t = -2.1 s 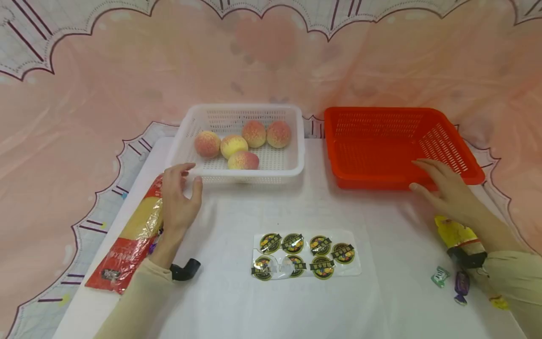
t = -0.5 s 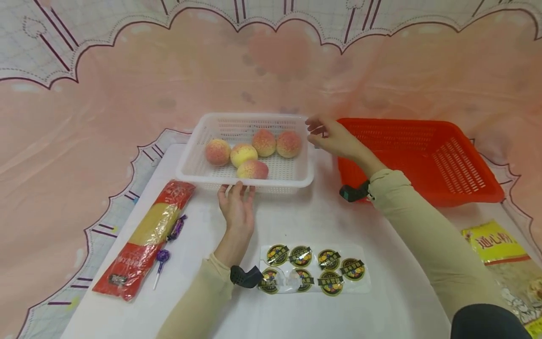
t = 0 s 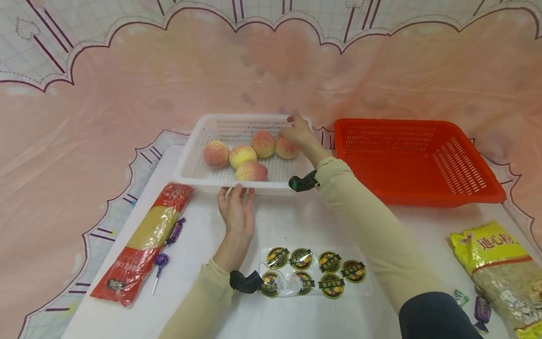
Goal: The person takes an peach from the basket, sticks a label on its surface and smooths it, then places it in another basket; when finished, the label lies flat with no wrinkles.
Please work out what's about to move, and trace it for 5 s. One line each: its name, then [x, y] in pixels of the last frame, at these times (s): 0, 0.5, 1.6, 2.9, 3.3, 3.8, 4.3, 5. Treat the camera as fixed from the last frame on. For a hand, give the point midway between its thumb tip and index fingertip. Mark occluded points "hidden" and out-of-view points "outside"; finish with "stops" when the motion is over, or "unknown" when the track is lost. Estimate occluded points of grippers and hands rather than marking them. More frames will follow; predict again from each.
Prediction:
pink peach: [286, 147] [284, 147] hidden [296, 159] [310, 196] [312, 214] stops
left hand: [230, 184] [230, 183] [233, 184] [234, 183] [235, 183] [237, 184] [242, 186] [275, 218]

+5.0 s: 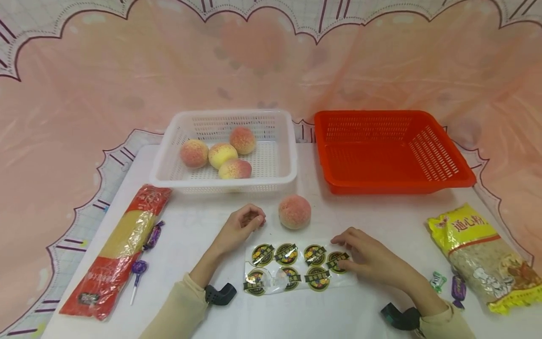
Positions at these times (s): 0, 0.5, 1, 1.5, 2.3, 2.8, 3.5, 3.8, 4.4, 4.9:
round black and gold label: [338, 262] [341, 260] [298, 230] [292, 223] [295, 220] [296, 221] [290, 222] [293, 222] stops
left hand: [257, 216] [257, 217] [278, 231] [277, 227] [280, 217] [286, 210] [280, 214] [283, 215] [285, 212] [287, 208]
right hand: [329, 256] [332, 261] [295, 235] [294, 223] [294, 210] [289, 210] [296, 211] [325, 202] [419, 182] [416, 186]

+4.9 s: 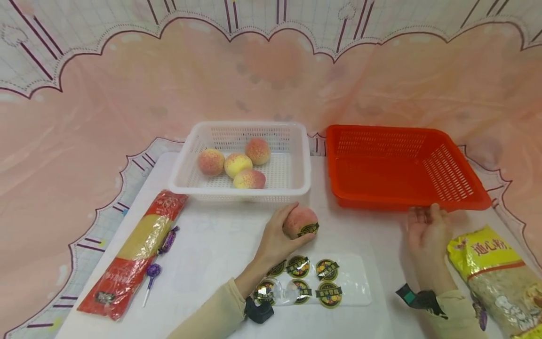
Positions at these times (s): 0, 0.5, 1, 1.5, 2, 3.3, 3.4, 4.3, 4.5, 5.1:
pink peach: [301, 222] [311, 197] [349, 135] [380, 135] [382, 152] [376, 162] stops
round black and gold label: [308, 229] [315, 205] [356, 138] [387, 138] [389, 154] [378, 166] stops
red plastic basket: [402, 168] [391, 169] [390, 170] [387, 170] stops
left hand: [300, 218] [306, 192] [345, 130] [375, 129] [377, 146] [351, 161] [342, 171] [256, 207] [245, 205] [221, 195]
right hand: [432, 202] [423, 202] [418, 202] [416, 203] [416, 202] [417, 204] [421, 206] [406, 200] [396, 195] [318, 146]

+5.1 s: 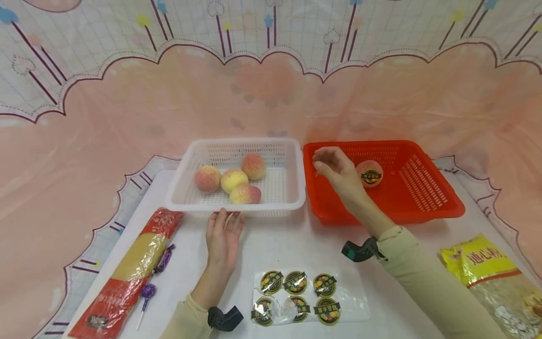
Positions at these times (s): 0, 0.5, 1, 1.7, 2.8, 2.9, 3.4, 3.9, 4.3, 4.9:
pink peach: [253, 167] [253, 167] [253, 166] [253, 164] [293, 221] [293, 234] [300, 238] stops
left hand: [217, 209] [209, 207] [208, 208] [209, 207] [210, 206] [210, 206] [237, 216] [264, 243] [266, 245] [267, 247]
right hand: [311, 159] [267, 140] [249, 150] [246, 154] [290, 213] [291, 224] [297, 231] [317, 262] [324, 284] [320, 276]

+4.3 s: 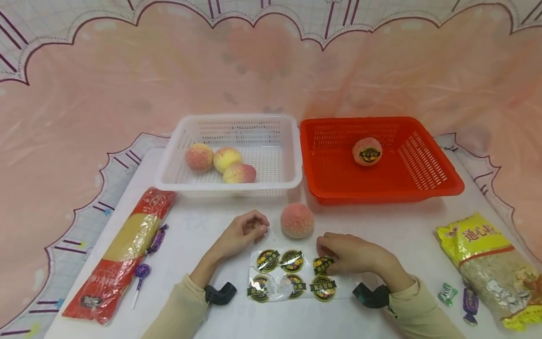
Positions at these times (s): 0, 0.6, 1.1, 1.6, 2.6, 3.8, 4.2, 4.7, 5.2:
round black and gold label: [323, 265] [324, 255] [310, 240] [301, 230] [299, 227] [297, 230] [297, 233] [300, 227] [299, 224]
left hand: [261, 227] [263, 229] [284, 236] [288, 233] [284, 226] [287, 222] [279, 217] [286, 220] [293, 214]
right hand: [320, 265] [316, 257] [304, 242] [299, 228] [298, 219] [299, 222] [299, 224] [335, 209] [394, 193]

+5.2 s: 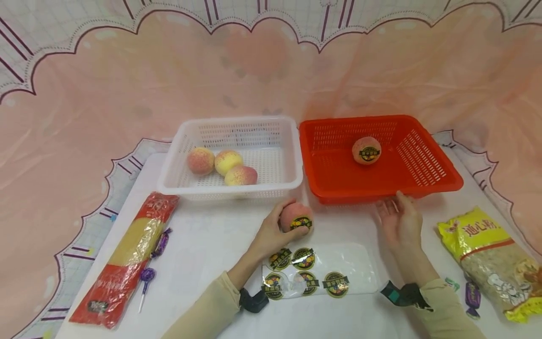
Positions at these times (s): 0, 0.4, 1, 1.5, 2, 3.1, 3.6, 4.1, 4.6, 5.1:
pink peach: [296, 219] [291, 208] [316, 139] [338, 129] [341, 138] [338, 153] stops
round black and gold label: [301, 224] [296, 215] [322, 141] [346, 130] [350, 139] [343, 155] stops
left hand: [294, 214] [289, 202] [314, 130] [335, 121] [339, 130] [337, 140] [340, 140] [284, 174] [225, 195] [221, 189]
right hand: [394, 190] [411, 185] [411, 187] [412, 186] [410, 186] [409, 185] [409, 187] [427, 192] [419, 183] [343, 156]

